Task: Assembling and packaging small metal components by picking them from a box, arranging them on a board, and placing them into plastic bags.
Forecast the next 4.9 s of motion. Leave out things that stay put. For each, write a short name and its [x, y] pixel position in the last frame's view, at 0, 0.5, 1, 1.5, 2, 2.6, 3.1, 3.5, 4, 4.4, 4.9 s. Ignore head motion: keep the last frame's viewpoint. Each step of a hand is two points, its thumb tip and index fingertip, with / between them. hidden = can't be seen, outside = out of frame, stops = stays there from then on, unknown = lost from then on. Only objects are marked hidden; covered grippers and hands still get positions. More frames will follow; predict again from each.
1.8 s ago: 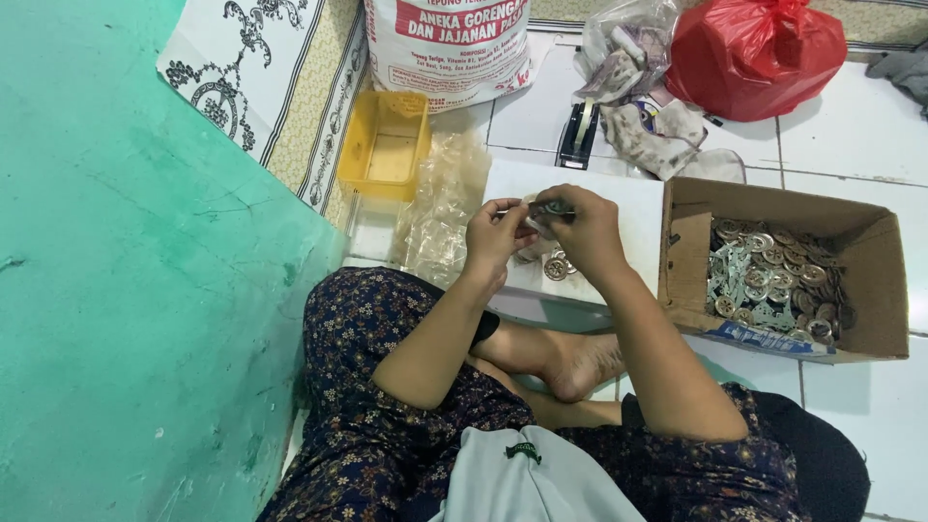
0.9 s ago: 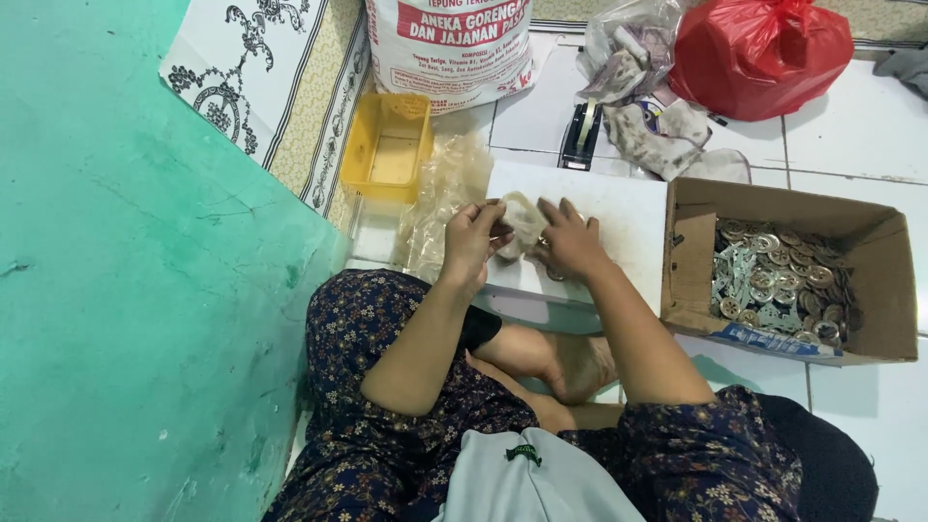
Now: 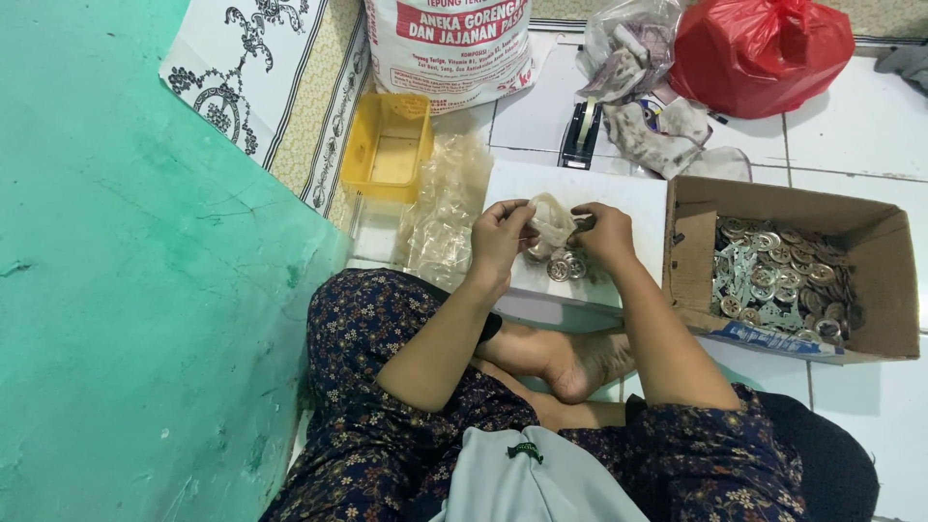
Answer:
small clear plastic bag: [548, 223] [548, 223] [541, 236] [548, 234] [545, 236] [516, 220] [516, 221] [529, 238] [528, 242] [541, 246] [532, 254]
bunch of round metal buckles: [583, 223] [584, 180] [554, 209] [555, 201] hidden hidden hidden hidden hidden hidden hidden
bunch of round metal buckles: [566, 265] [566, 265] [566, 265] [566, 265] [566, 265] [566, 265] [558, 258] [568, 254] [584, 231] [558, 205] [547, 222]
left hand: [532, 208]/[530, 207] [532, 201]/[532, 202] [531, 197]/[531, 197] [531, 200]/[533, 198] [533, 204]/[533, 203] [478, 192]/[479, 189] [498, 209]/[476, 194] [521, 205]/[518, 185] [512, 225]/[525, 199] [541, 220]/[521, 169] [532, 227]/[536, 178]
right hand: [570, 243]/[573, 214] [571, 181]/[590, 152] [551, 224]/[549, 204] [560, 212]/[552, 193] [550, 219]/[547, 207] [569, 219]/[563, 193] [570, 266]/[562, 243] [576, 259]/[575, 233] [575, 240]/[585, 221] [549, 195]/[568, 187] [551, 232]/[545, 212]

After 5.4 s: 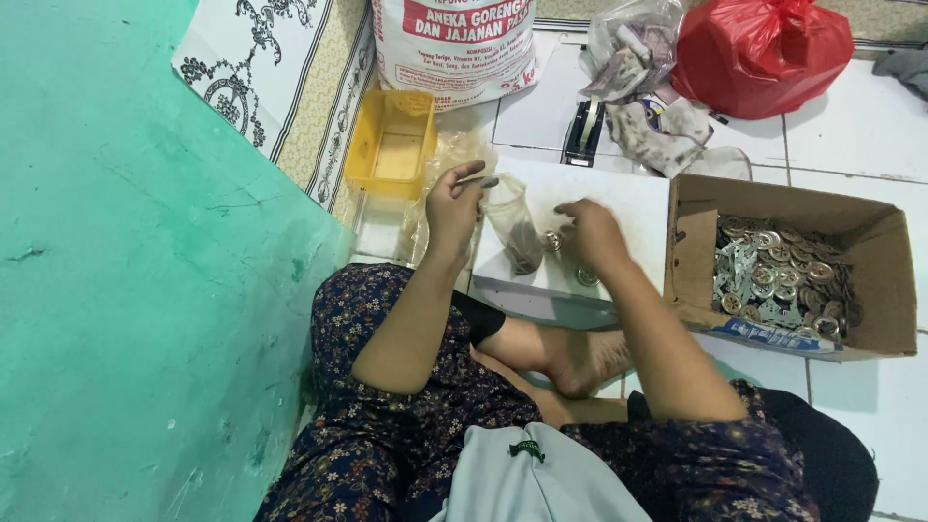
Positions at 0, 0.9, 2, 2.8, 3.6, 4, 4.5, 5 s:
small clear plastic bag: [513, 225] [533, 229] [564, 234] [572, 221] [564, 241] [568, 236] [568, 226] [568, 228]
few round metal buckles: [583, 274] [599, 255] hidden hidden hidden hidden hidden hidden
left hand: [481, 189]/[483, 163] [524, 191]/[515, 175] [556, 302]/[563, 226] [575, 270]/[546, 239] [577, 227]/[552, 189] [581, 188]/[583, 179] [562, 275]/[529, 251] [556, 265]/[530, 221]
right hand: [566, 238]/[559, 212] [587, 271]/[593, 256] [564, 199]/[559, 190] [610, 194]/[596, 160] [596, 197]/[578, 168] [624, 197]/[615, 184] [582, 203]/[593, 210] [586, 202]/[597, 198]

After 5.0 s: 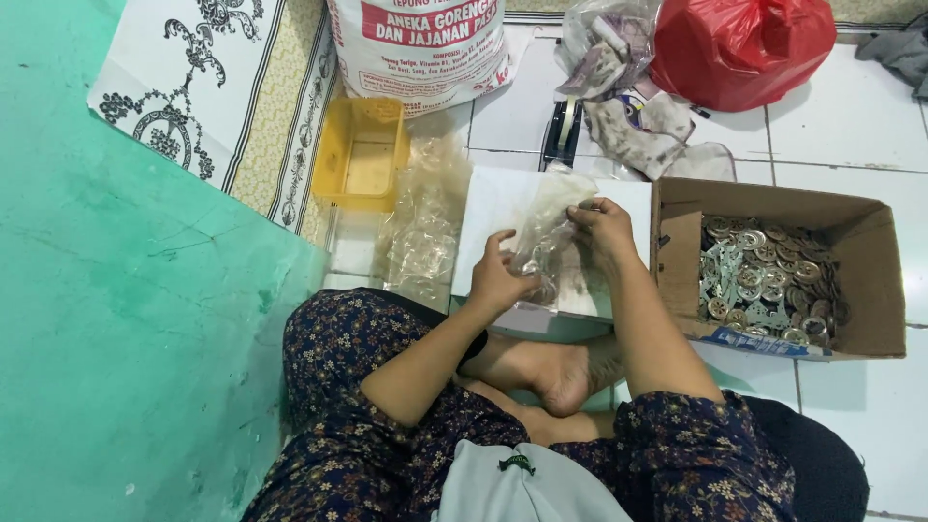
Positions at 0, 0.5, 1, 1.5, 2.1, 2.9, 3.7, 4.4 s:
small clear plastic bag: [550, 239] [555, 244] [544, 244] [542, 245] [540, 249] [537, 263] stops
left hand: [538, 281]/[509, 234] [548, 286]/[537, 245] [543, 242]/[510, 213] [536, 199]/[532, 187] [526, 200]/[535, 194] [526, 221]/[528, 214] [533, 242]/[542, 224] [542, 278]/[544, 234]
right hand: [567, 211]/[578, 206] [566, 214]/[580, 206] [559, 217]/[570, 200] [566, 197]/[572, 187] [570, 207]/[565, 197] [564, 229]/[566, 220] [563, 240]/[562, 228] [565, 203]/[564, 201]

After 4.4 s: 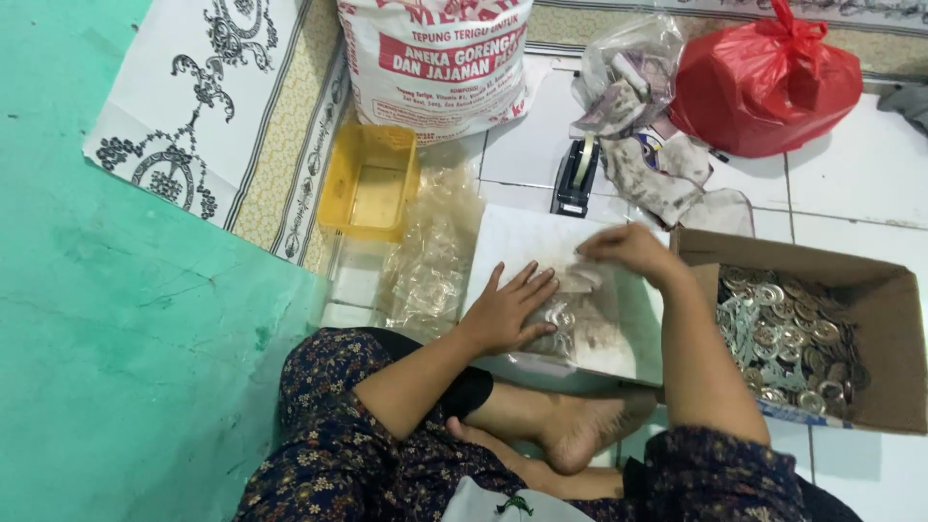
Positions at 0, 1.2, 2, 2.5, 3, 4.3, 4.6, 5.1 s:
strip of clear tape: hidden hidden hidden [592, 210] [556, 293] [557, 289] [557, 281] hidden
left hand: [554, 332]/[558, 284] [554, 327]/[558, 279] [553, 328]/[557, 283] [555, 329]/[558, 286] [557, 331]/[551, 297] [549, 333]/[553, 293] [550, 332]/[553, 306] [567, 300]/[562, 275]
right hand: [582, 253]/[579, 248] [581, 198]/[602, 198] [589, 221]/[595, 223] [592, 200]/[595, 200] [559, 292]/[562, 296] [557, 294]/[565, 280] [562, 280]/[576, 271] [537, 343]/[576, 323]

